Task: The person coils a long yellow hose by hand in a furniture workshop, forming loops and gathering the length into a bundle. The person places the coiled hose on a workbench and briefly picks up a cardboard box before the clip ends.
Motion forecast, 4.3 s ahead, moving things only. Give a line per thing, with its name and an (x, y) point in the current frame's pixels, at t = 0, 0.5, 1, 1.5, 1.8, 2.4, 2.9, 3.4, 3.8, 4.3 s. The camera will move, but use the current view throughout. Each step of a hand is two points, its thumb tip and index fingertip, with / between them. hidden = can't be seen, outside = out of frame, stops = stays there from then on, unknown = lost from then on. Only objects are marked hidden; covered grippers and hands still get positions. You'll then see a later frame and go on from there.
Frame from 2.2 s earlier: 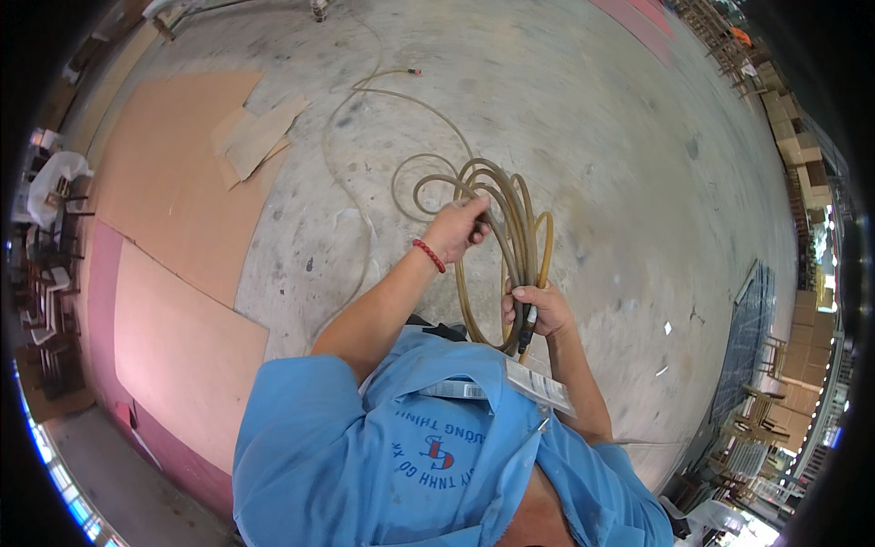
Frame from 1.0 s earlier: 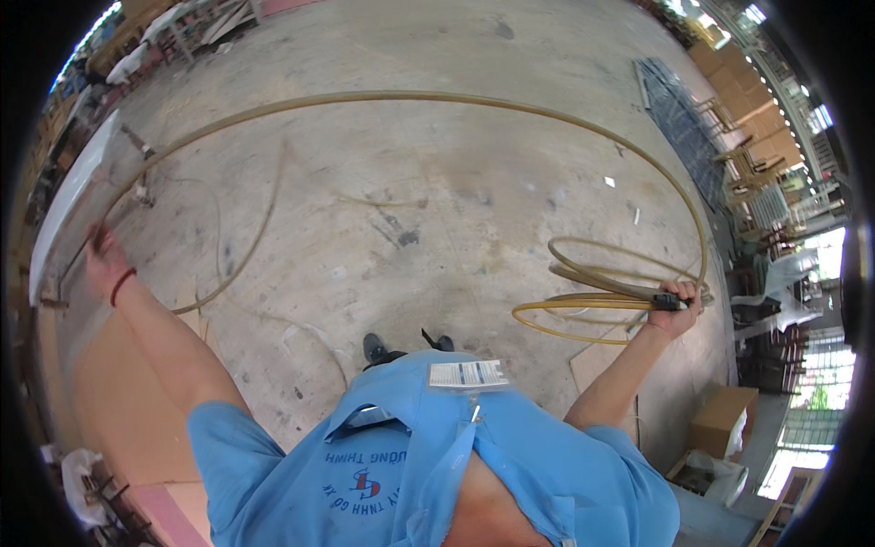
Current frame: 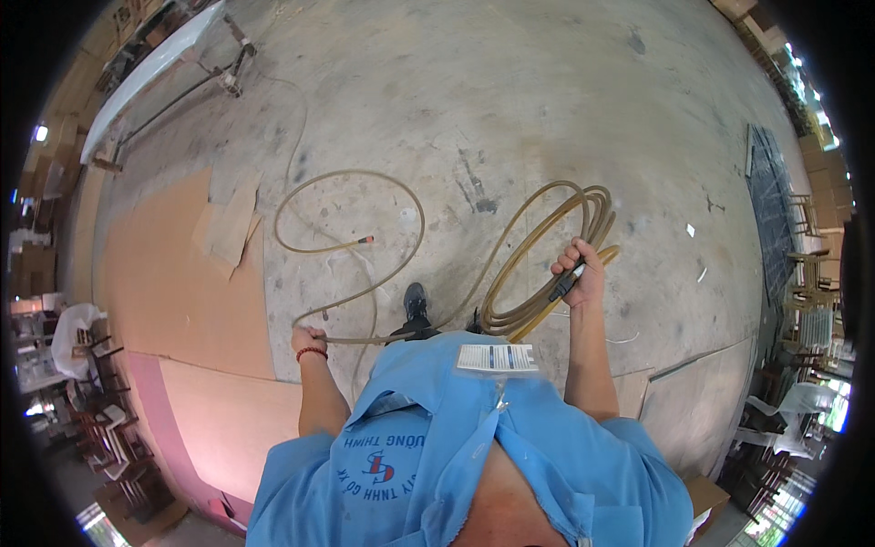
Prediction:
yellow-brown air hose: (540, 260) (462, 214) (448, 224) (476, 221) (600, 218) (627, 303) (519, 238) (494, 213) (476, 225) (498, 223)
left hand: (302, 325)/(304, 325) (476, 235)/(478, 224) (444, 175)/(459, 192) (418, 138)/(431, 143) (310, 166)/(324, 155) (178, 171)/(185, 171) (241, 157)/(251, 155) (479, 220)/(476, 208) (525, 257)/(526, 235) (529, 264)/(536, 245)
right hand: (580, 240)/(578, 245) (490, 242)/(482, 238) (492, 267)/(475, 258) (550, 277)/(526, 262) (700, 310)/(692, 279) (718, 310)/(714, 308) (569, 206)/(562, 203) (502, 211)/(484, 207) (542, 250)/(518, 234) (560, 247)/(546, 229)

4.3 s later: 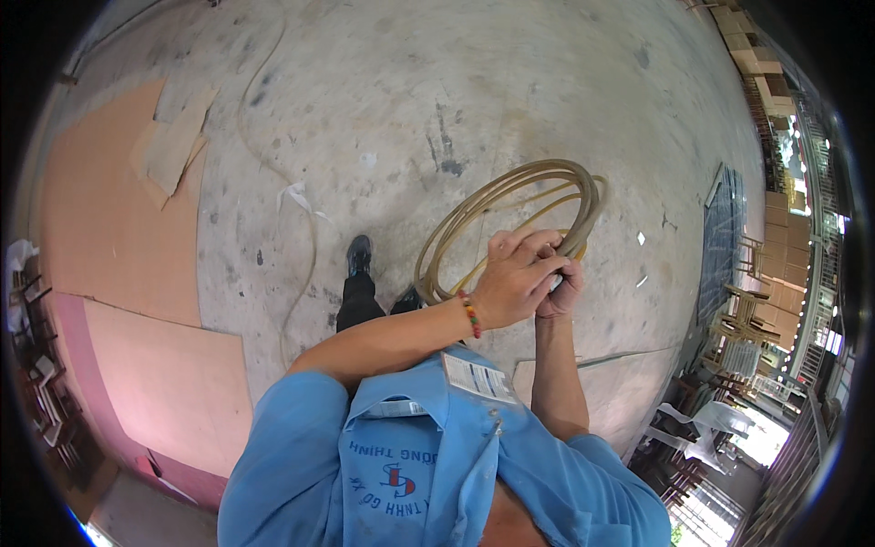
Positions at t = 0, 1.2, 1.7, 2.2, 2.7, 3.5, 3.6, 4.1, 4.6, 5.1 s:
yellow-brown air hose: (513, 219) (515, 97) (565, 140) (318, 56) outside outside outside outside (271, 14) (264, 22)
left hand: (542, 274)/(555, 258) (521, 18)/(514, 7) (296, 89)/(290, 90) (166, 162)/(165, 173) (209, 151)/(212, 159) (106, 191)/(111, 206) (149, 149)/(154, 165) outside (265, 100)/(258, 107) (263, 131)/(261, 139)
right hand: (568, 260)/(556, 236) (642, 400)/(622, 396) (647, 254)/(626, 211) (412, 8)/(299, 32) unknown

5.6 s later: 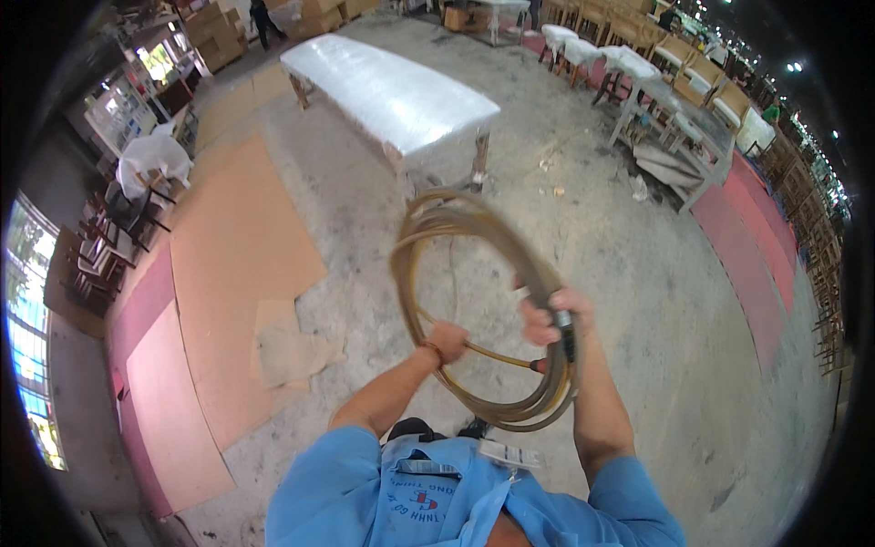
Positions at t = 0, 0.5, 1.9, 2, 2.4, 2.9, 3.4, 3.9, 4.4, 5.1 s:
yellow-brown air hose: (485, 308) (573, 281) (613, 156) (611, 155) (602, 142) (585, 99) (580, 95) (593, 97) (603, 85) (615, 87)
left hand: (464, 347)/(458, 343) (548, 310)/(544, 317) (586, 182)/(578, 196) (589, 177)/(581, 192) (583, 149)/(580, 164) (571, 121)/(566, 137) (578, 117)/(573, 129) (595, 120)/(585, 133) (599, 98)/(595, 100) (618, 100)/(612, 105)
right hand: (561, 300)/(518, 285) (637, 255)/(621, 254) (639, 190)/(631, 189) (637, 191)/(630, 192) (643, 178)/(639, 179) (630, 123)/(617, 118) (622, 117)/(607, 111) (629, 113)/(619, 115) (616, 105)/(611, 108) (624, 103)/(621, 105)

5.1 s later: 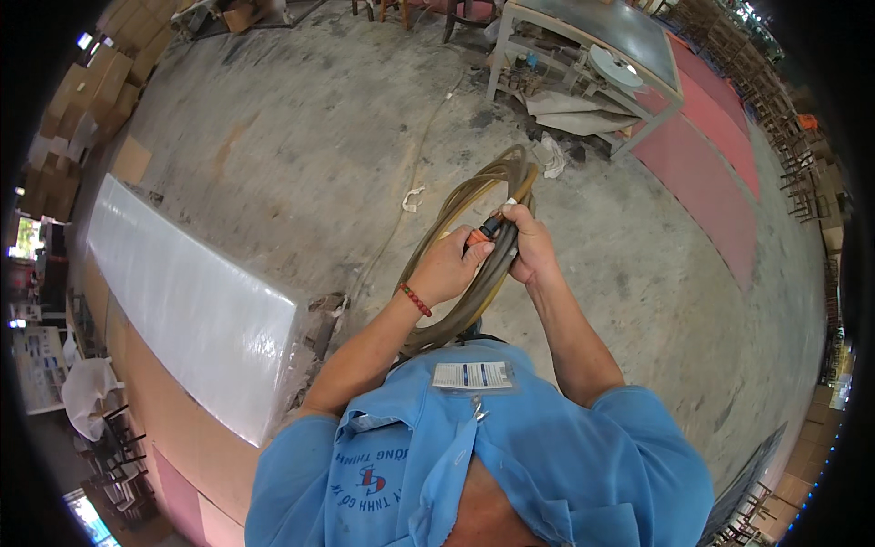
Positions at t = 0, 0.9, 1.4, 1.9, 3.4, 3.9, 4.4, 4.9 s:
yellow-brown air hose: (472, 246) (466, 112) (483, 8) outside (608, 23) (604, 17) stops
left hand: (489, 246)/(477, 243) (470, 89)/(468, 92) outside outside (466, 76)/(458, 87) (450, 105)/(442, 121) (374, 31)/(374, 48) (394, 6)/(393, 14)
right hand: (506, 208)/(497, 212) (488, 161)/(500, 135) (505, 46)/(521, 35) outside (596, 41)/(604, 35) outside (485, 55)/(498, 66) outside

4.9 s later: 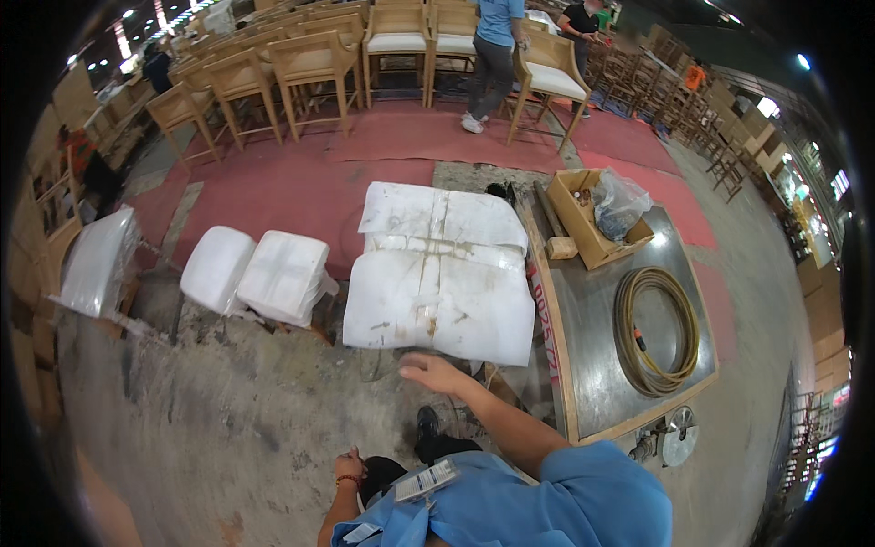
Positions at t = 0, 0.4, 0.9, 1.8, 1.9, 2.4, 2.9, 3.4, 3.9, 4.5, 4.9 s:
thin tan air hose: hidden hidden hidden (319, 330) (322, 329) (328, 477) (321, 489) outside (264, 528) (278, 437) (241, 399)
left hand: (355, 448)/(362, 458) (358, 378)/(352, 384) (386, 341)/(380, 340) (332, 362)/(336, 360) (342, 385)/(347, 384) (317, 445)/(313, 412) (299, 378)/(304, 393) (257, 363)/(268, 352) outside (197, 264)/(195, 266) (188, 206)/(189, 200)
right hand: (406, 375)/(401, 362) (425, 302)/(448, 287) (434, 306)/(456, 290) (420, 297)/(442, 287) (374, 305)/(402, 301) (329, 502)/(341, 486) outside unknown

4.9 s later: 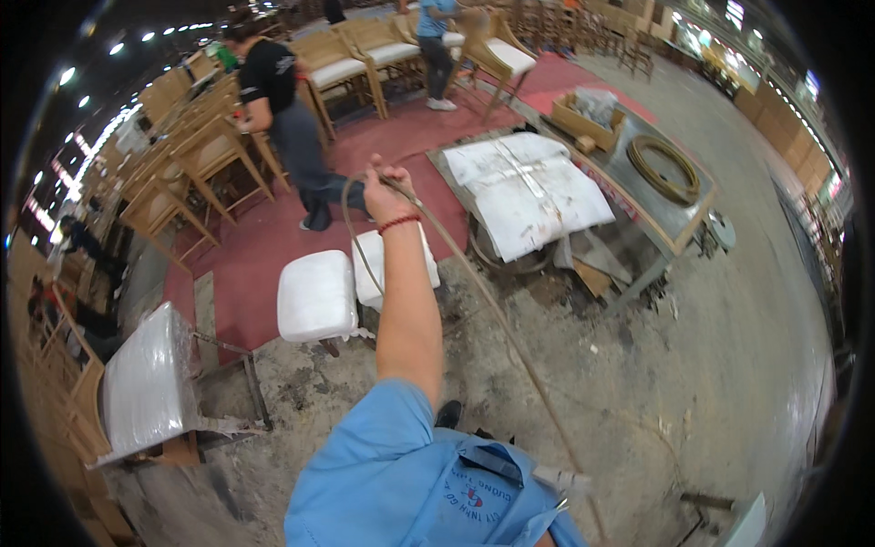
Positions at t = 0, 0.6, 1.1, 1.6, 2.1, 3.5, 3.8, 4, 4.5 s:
thin tan air hose: (499, 315) (612, 474) (579, 423) (566, 374) (544, 402) (516, 453) (502, 486) (533, 536) outside
left hand: (367, 166)/(370, 157) (496, 386)/(491, 381) (519, 399)/(518, 397) (524, 446)/(534, 433) (500, 466)/(514, 459) (501, 484)/(512, 493) (444, 441)/(450, 445) (446, 409)/(450, 415) (489, 529)/(493, 529)
right hand: outside (695, 503)/(694, 500) (627, 425)/(620, 433) (606, 409)/(591, 403) (556, 433)/(551, 431) (538, 448)/(534, 451) (546, 514)/(540, 519) outside outside

